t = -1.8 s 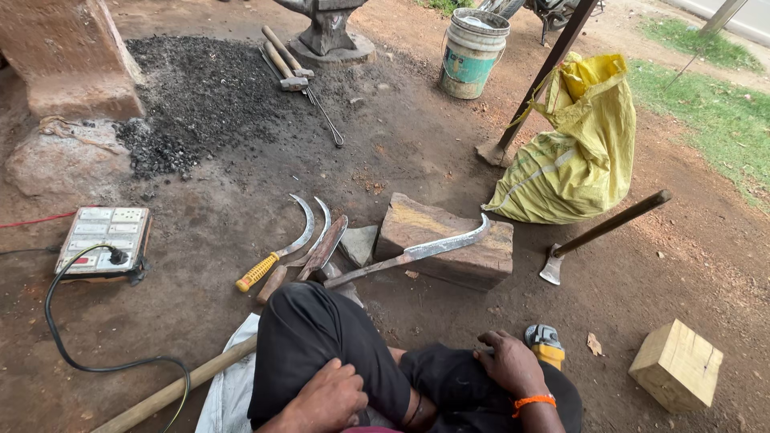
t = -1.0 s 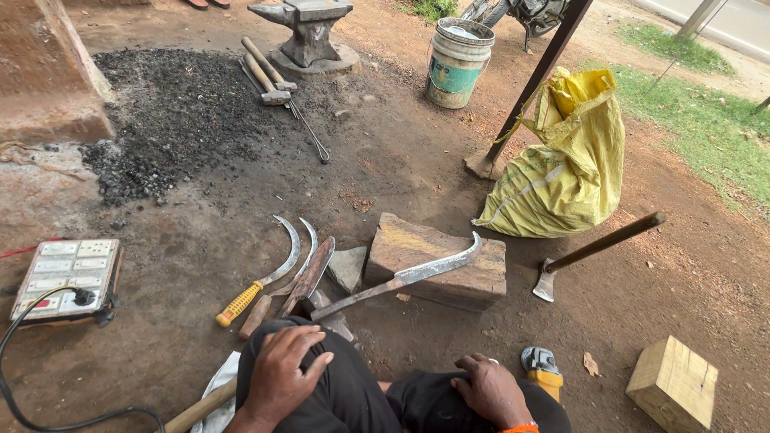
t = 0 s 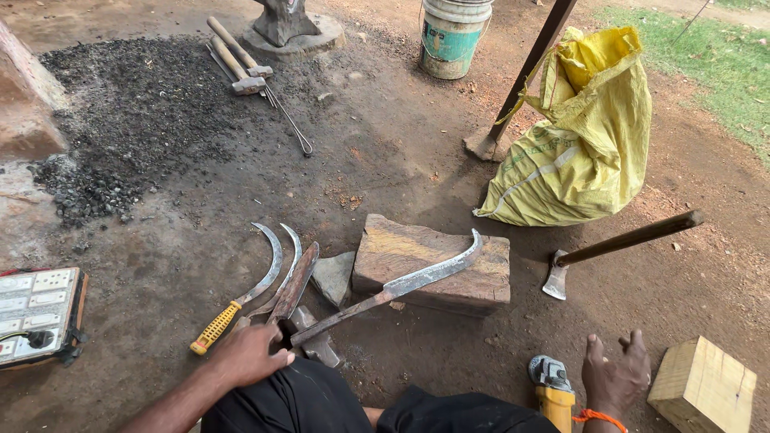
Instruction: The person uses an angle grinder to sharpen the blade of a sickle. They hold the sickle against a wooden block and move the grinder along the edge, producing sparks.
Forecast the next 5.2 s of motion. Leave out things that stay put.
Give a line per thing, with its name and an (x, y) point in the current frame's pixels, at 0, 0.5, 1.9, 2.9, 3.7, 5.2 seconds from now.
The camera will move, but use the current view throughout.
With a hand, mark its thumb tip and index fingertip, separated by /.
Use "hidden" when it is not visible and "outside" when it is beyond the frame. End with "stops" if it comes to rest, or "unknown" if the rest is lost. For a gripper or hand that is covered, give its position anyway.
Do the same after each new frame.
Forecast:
yellow and black angle grinder: (556, 403) (556, 403) (608, 391) (422, 319) (409, 316) (537, 366)
left hand: (290, 360)/(274, 341) (339, 328)/(326, 300) (406, 365)/(399, 332) (415, 319)/(437, 322) (405, 329)/(428, 320) (338, 205)/(372, 146)
right hand: (594, 339)/(641, 332) (605, 312)/(647, 308) (581, 405)/(599, 375) (438, 375)/(449, 344) (431, 418)/(440, 385) (532, 366)/(523, 355)

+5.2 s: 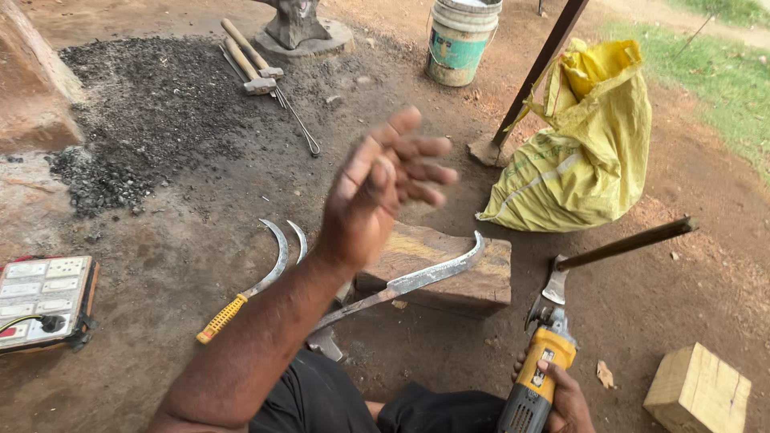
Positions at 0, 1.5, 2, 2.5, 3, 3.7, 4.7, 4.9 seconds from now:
yellow and black angle grinder: (544, 363) (543, 355) (587, 336) (546, 304) (543, 301) (539, 296) (532, 293) (529, 293)
long hooked sickle with metal handle: (395, 289) (405, 292) (412, 308) (414, 310) stops
left hand: (385, 188)/(411, 136) (346, 322)/(343, 303) (361, 344)/(351, 331) (352, 340)/(352, 336) (353, 342)/(353, 336) stops
right hand: (539, 362)/(529, 352) (538, 352)/(529, 341) (567, 332)/(577, 315) (531, 315)/(552, 299) (528, 313)/(553, 300) (522, 306)/(546, 295) (519, 306)/(543, 292) (515, 306)/(538, 290)

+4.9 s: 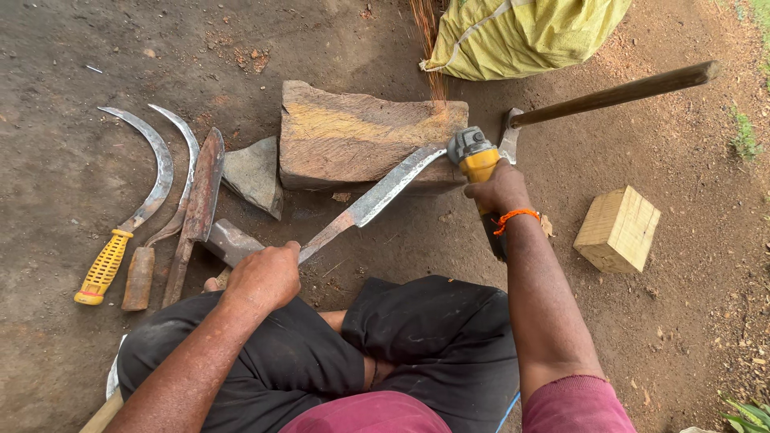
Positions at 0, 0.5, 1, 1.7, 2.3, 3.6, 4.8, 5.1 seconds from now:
yellow and black angle grinder: (484, 177) (479, 180) (474, 200) (467, 193) (452, 173) (438, 198) (429, 210) (432, 206)
long hooked sickle with metal handle: (357, 214) (353, 217) (361, 227) (359, 217) (348, 207) (354, 208) (353, 199) (352, 200)
right hand: (469, 193)/(492, 172) (464, 198)/(486, 178) (457, 211)/(480, 190) (457, 209)/(475, 184) (441, 197)/(462, 170) (435, 221)/(447, 192) (426, 234)/(429, 188) (428, 233)/(433, 191)

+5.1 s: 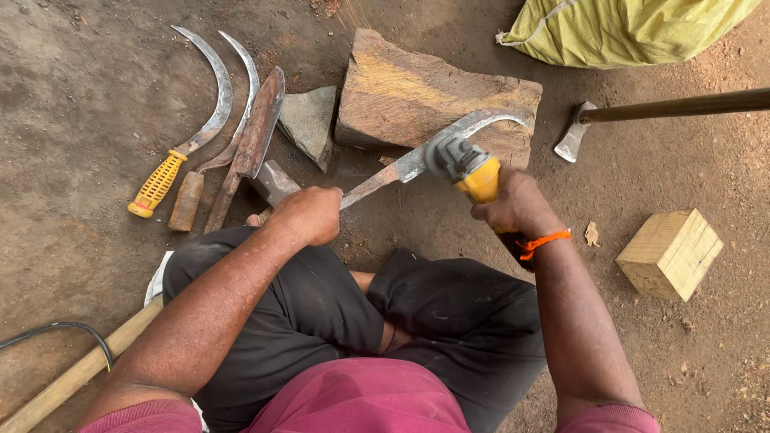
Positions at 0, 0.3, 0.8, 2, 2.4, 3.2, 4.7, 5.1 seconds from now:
yellow and black angle grinder: (484, 188) (479, 189) (486, 179) (485, 180) (484, 185) (475, 200) (496, 199) (503, 195)
left hand: (323, 221)/(329, 207) (323, 223)/(329, 213) (320, 229)/(328, 216) (322, 230)/(329, 215) (324, 222)/(330, 211) (324, 227)/(329, 214) (342, 228)/(327, 207) (328, 212)/(330, 195)
right hand: (475, 214)/(486, 173) (471, 213)/(488, 177) (481, 205)/(497, 174) (474, 204)/(487, 173) (477, 212)/(487, 178) (466, 228)/(477, 177) (481, 212)/(501, 178) (485, 209)/(507, 173)

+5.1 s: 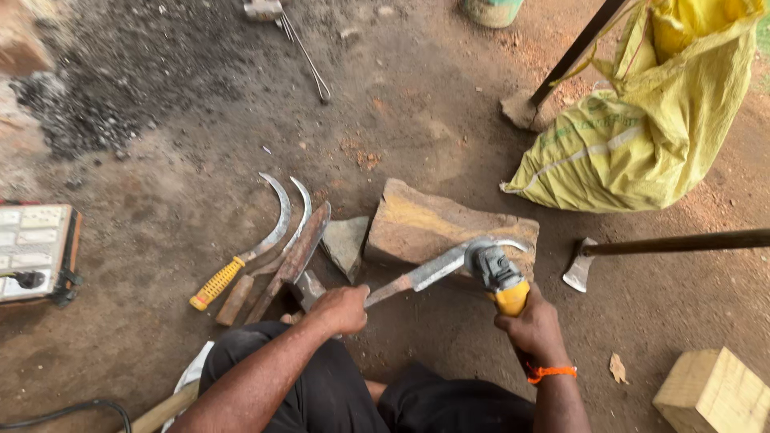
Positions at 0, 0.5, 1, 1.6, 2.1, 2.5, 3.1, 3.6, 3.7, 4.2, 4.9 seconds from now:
yellow and black angle grinder: (514, 306) (561, 309) (485, 315) (508, 302) (533, 284) (504, 298) (484, 308) (503, 298) (499, 296) (568, 275) (523, 286)
left hand: (356, 312)/(359, 298) (359, 308)/(360, 299) (372, 310)/(360, 311) (365, 318)/(361, 312) stops
right hand: (498, 318)/(516, 286) (541, 321)/(566, 292) (481, 337)/(489, 292) (498, 323)/(514, 286) (521, 303)/(539, 278) (493, 321)/(514, 287) (478, 334)/(493, 295) (497, 321)/(514, 281) (493, 320)/(510, 288) (557, 295)/(581, 271) (512, 308)/(529, 281)

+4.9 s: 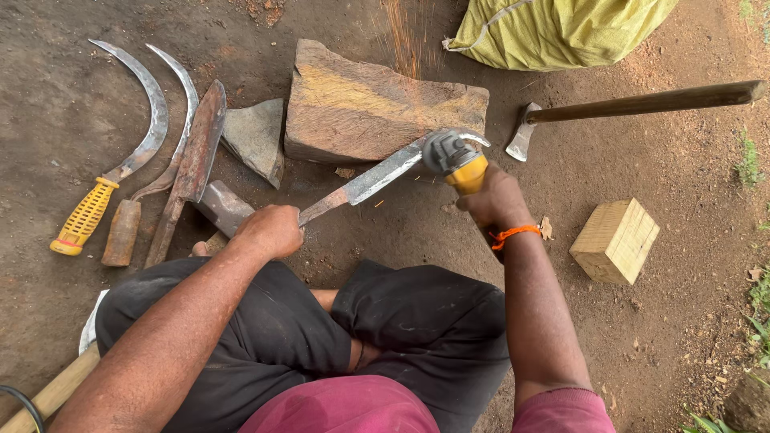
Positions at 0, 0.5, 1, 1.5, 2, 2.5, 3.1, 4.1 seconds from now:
yellow and black angle grinder: (472, 182) (521, 178) (520, 208) (512, 219) (513, 218) (512, 226) (507, 227) (505, 221)
long hooked sickle with metal handle: (351, 192) (349, 185) (346, 180) (328, 179) (362, 217) stops
left hand: (295, 237)/(290, 231) (304, 232)/(290, 229) (302, 242)/(279, 238) (289, 238)/(262, 224) (380, 282)/(376, 235) (316, 206)/(247, 153) (486, 371)/(552, 379) outside/(490, 416)
right hand: (460, 207)/(478, 175) (503, 194)/(531, 173) (501, 208)/(530, 191) (492, 225)/(524, 204) (492, 227)/(523, 210) (483, 236)/(519, 222) (487, 239)/(516, 220) (485, 236)/(516, 216)

